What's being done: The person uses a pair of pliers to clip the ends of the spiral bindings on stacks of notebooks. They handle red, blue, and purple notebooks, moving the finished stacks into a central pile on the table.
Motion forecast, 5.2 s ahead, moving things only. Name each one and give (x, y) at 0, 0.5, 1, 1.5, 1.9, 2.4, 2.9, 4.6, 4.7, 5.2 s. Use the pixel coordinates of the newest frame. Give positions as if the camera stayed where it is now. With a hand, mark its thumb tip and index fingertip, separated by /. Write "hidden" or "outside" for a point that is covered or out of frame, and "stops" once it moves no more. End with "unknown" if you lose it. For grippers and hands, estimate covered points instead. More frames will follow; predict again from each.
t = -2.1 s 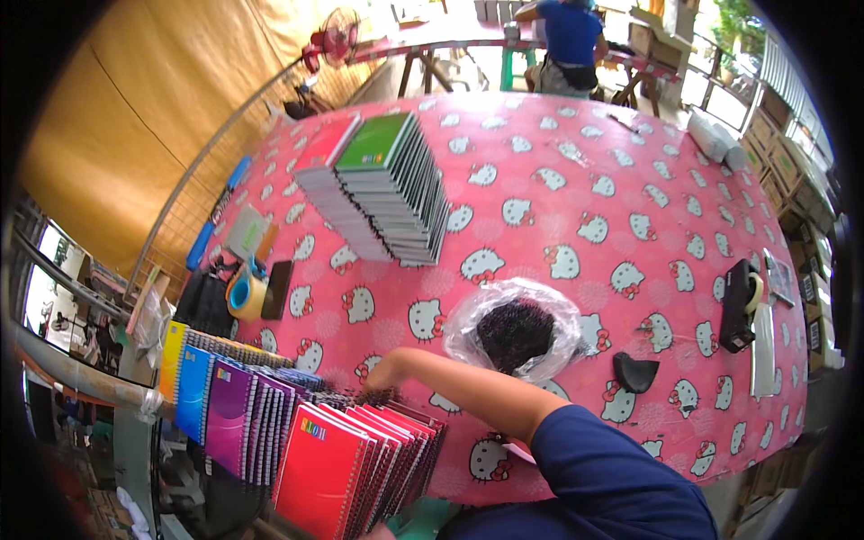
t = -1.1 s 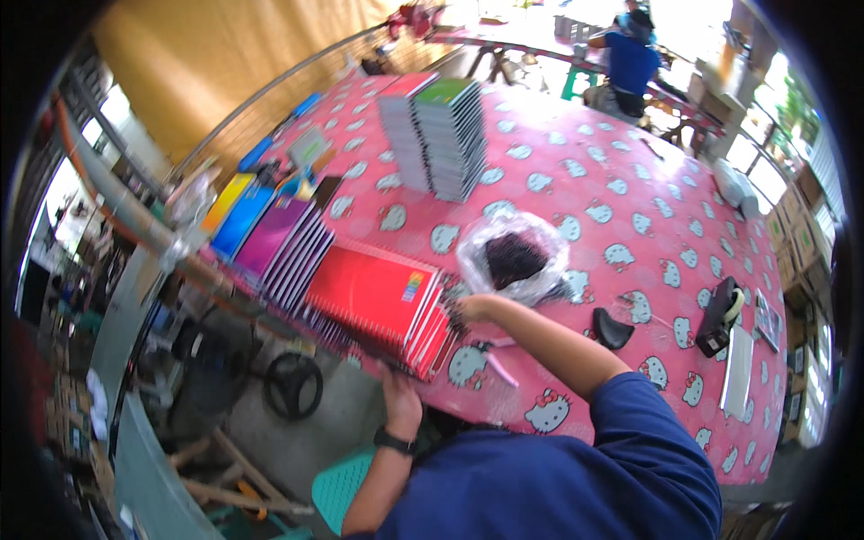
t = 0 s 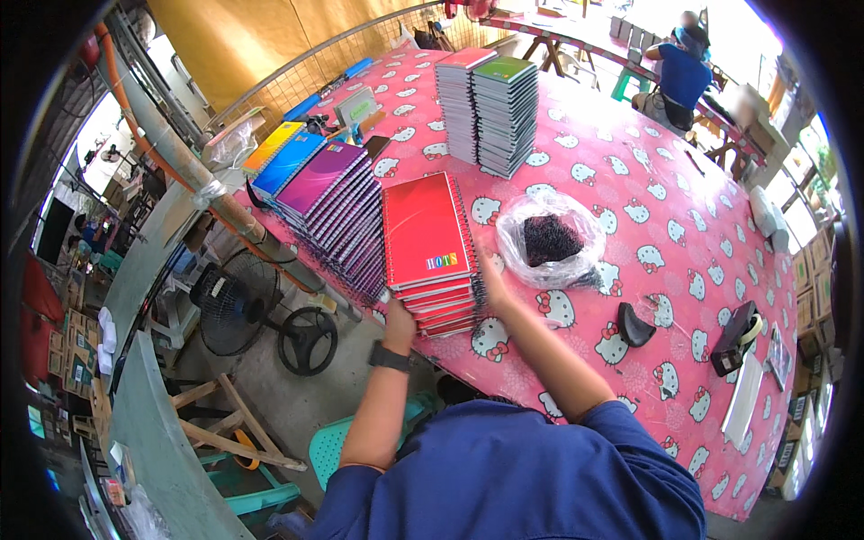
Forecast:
stack of red spiral notebooks: (432, 251) (441, 251) (451, 252) (459, 252) (449, 252) (461, 248) (436, 254) (436, 254) (436, 254) (441, 245)
left hand: (367, 274)/(378, 252) (378, 280)/(399, 263) (411, 300)/(424, 285) (417, 304)/(418, 289) (401, 300)/(411, 289) (406, 301)/(413, 282) (307, 215)/(341, 179) (429, 144)/(435, 165) (385, 120)/(404, 121) (453, 273)/(427, 230)
right hand: (493, 232)/(474, 215) (492, 236)/(467, 236) (490, 258)/(470, 260) (491, 241)/(468, 245) (480, 244)/(456, 252) (489, 251)/(462, 260) (530, 275)/(516, 258) (446, 376)/(457, 362) (477, 363)/(476, 357) (481, 207)/(458, 191)

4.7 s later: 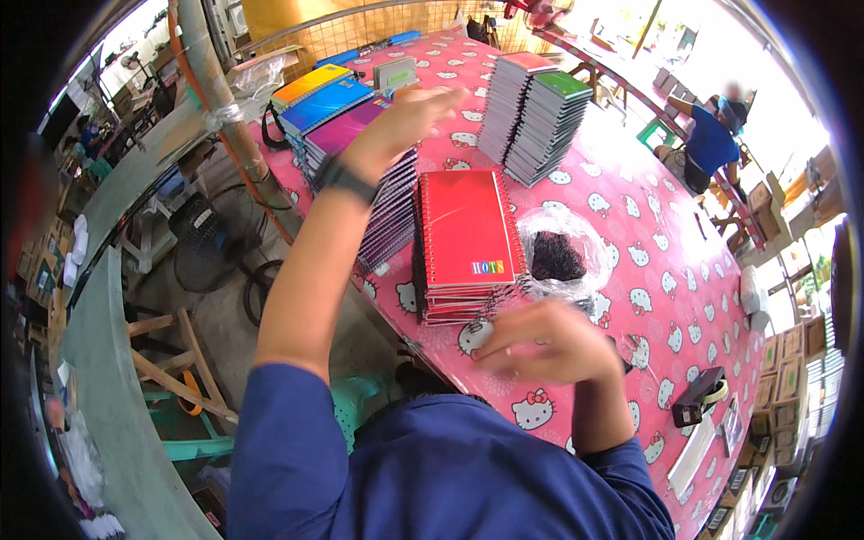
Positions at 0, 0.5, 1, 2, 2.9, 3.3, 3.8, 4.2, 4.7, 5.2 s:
stack of red spiral notebooks: (467, 243) (477, 233) (482, 232) (456, 239) (432, 229) (447, 228) (446, 219) (421, 226) (384, 232) (415, 225)
left hand: (456, 90)/(468, 99) (488, 265)/(471, 213) (490, 272)/(470, 212) (410, 292)/(407, 273) (418, 265)/(409, 242) (321, 211)/(370, 191) (325, 191)/(365, 181) (387, 255)/(387, 240) (377, 282)/(372, 261) (407, 277)/(407, 255)
right hand: (497, 363)/(488, 356) (528, 207)/(501, 184) (503, 165)/(480, 164) (478, 280)/(475, 262) (515, 213)/(494, 229) (513, 204)/(494, 190) (502, 176)/(490, 190) (502, 233)/(475, 234) (483, 221)/(462, 234) (491, 231)/(469, 245)

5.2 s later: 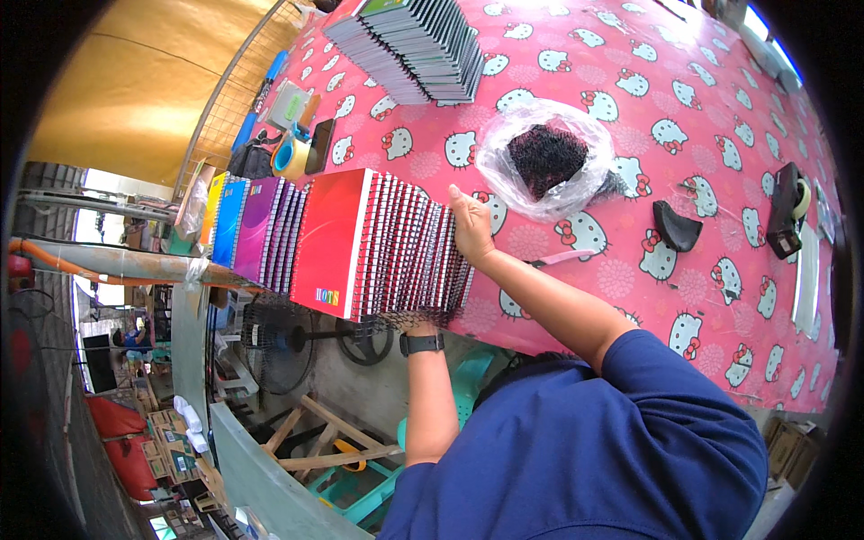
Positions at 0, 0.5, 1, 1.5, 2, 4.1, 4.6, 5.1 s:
stack of red spiral notebooks: (378, 247) (391, 238) (374, 251) (353, 267) stops
pink-handled pliers: (556, 259) (556, 259) (556, 259) (556, 259) (547, 270) (466, 288) (413, 285) (422, 292)
clear plastic bag of black coil clippings: (545, 159) (545, 159) (545, 159) (588, 143) (592, 158) stops
left hand: (421, 279)/(408, 258) (423, 294)/(412, 272) (403, 301)/(394, 286) (408, 336)/(407, 325) (444, 346)/(411, 330) (406, 324)/(378, 313) (368, 311)/(346, 303) (372, 315)/(349, 306)
right hand: (453, 188)/(447, 213) (478, 287)/(473, 270) (489, 262)/(481, 238) (576, 178)/(555, 148) (561, 298)/(559, 240) (482, 306)/(477, 275) (445, 294)/(432, 256) (448, 300)/(442, 266)

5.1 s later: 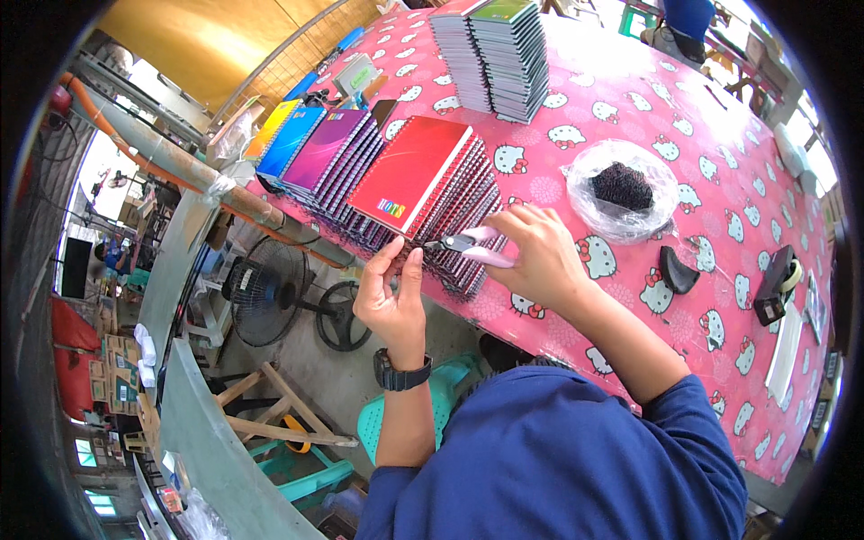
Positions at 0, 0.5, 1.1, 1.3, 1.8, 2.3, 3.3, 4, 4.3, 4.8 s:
pink-handled pliers: (467, 244) (469, 245) (461, 249) (462, 247) (460, 253) (461, 258) (401, 214) (544, 327) (541, 280) (471, 255)
left hand: (414, 253)/(396, 237) (418, 257)/(399, 242) (415, 256)/(396, 247) (415, 255)/(396, 248) (416, 258)/(398, 250) (418, 257)/(401, 254) (411, 289)/(396, 276) (608, 269)/(623, 235) (531, 301)/(536, 286) (430, 267)/(413, 252)
right hand: (487, 260)/(491, 228) (480, 266)/(490, 239) (482, 273)/(485, 242) (485, 264)/(492, 230) (478, 273)/(484, 245) (477, 272)/(489, 252) (425, 223)/(432, 190) (548, 333)/(552, 281) (546, 301)/(550, 267) (481, 269)/(490, 237)

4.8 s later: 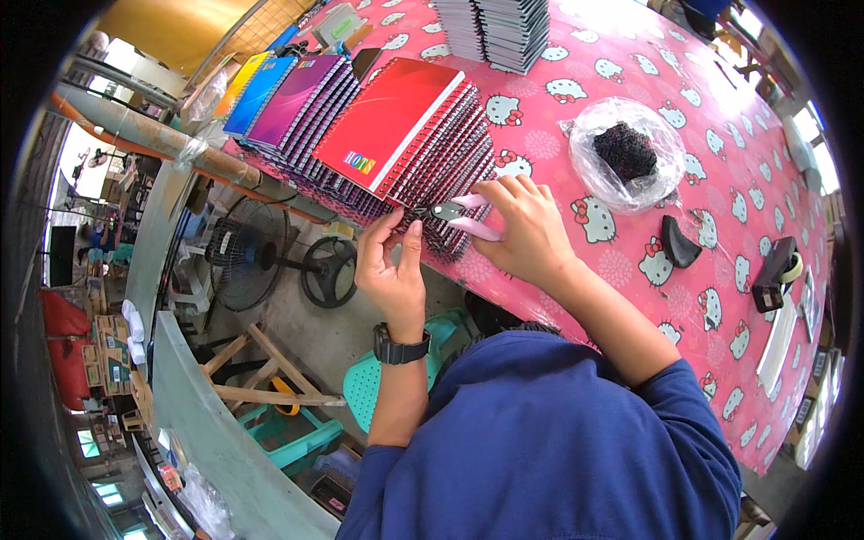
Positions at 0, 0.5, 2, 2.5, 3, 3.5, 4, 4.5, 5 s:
pink-handled pliers: (459, 213) (464, 218) (469, 228) (468, 231) (465, 234) (522, 264) (511, 252) (470, 226) (471, 230)
left hand: (413, 227)/(394, 211) (408, 231)/(390, 217) (414, 232)/(394, 224) (422, 236)/(403, 229) (422, 237)/(403, 229) (547, 215)/(542, 202) (424, 262)/(413, 254) (433, 237)/(421, 228) (432, 236)/(421, 231)
right hand: (470, 230)/(481, 195) (478, 228)/(487, 203) (480, 241)/(488, 218) (485, 248)/(486, 217) (477, 246)/(483, 228) (506, 281)/(513, 261) (519, 271)/(526, 248) (486, 245)/(489, 210) (483, 245)/(492, 221)

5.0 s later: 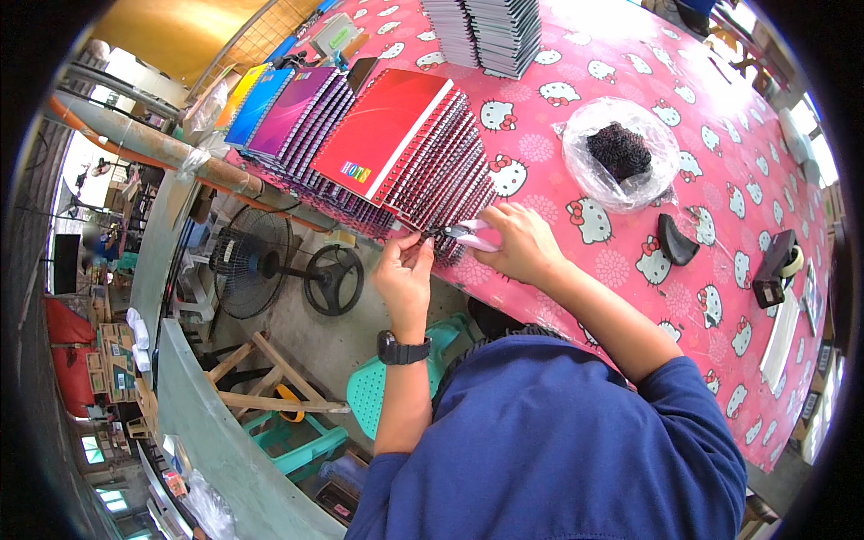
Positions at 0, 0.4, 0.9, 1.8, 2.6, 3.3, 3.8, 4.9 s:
pink-handled pliers: (466, 234) (469, 238) (465, 237) (518, 261) (480, 258) (477, 270) (472, 240) (478, 245)
left hand: (427, 241)/(417, 236) (425, 242)/(413, 237) (428, 243)/(415, 238) (520, 224)/(514, 194) (448, 279)/(444, 261) (435, 273)/(441, 273) (443, 250)/(431, 242) (438, 250)/(427, 242)
right hand: (478, 248)/(486, 225) (480, 254)/(484, 229) (484, 252)/(484, 221) (512, 277)/(518, 251) (492, 272)/(488, 227) (490, 279)/(488, 239) (493, 253)/(492, 221) (488, 261)/(495, 236)

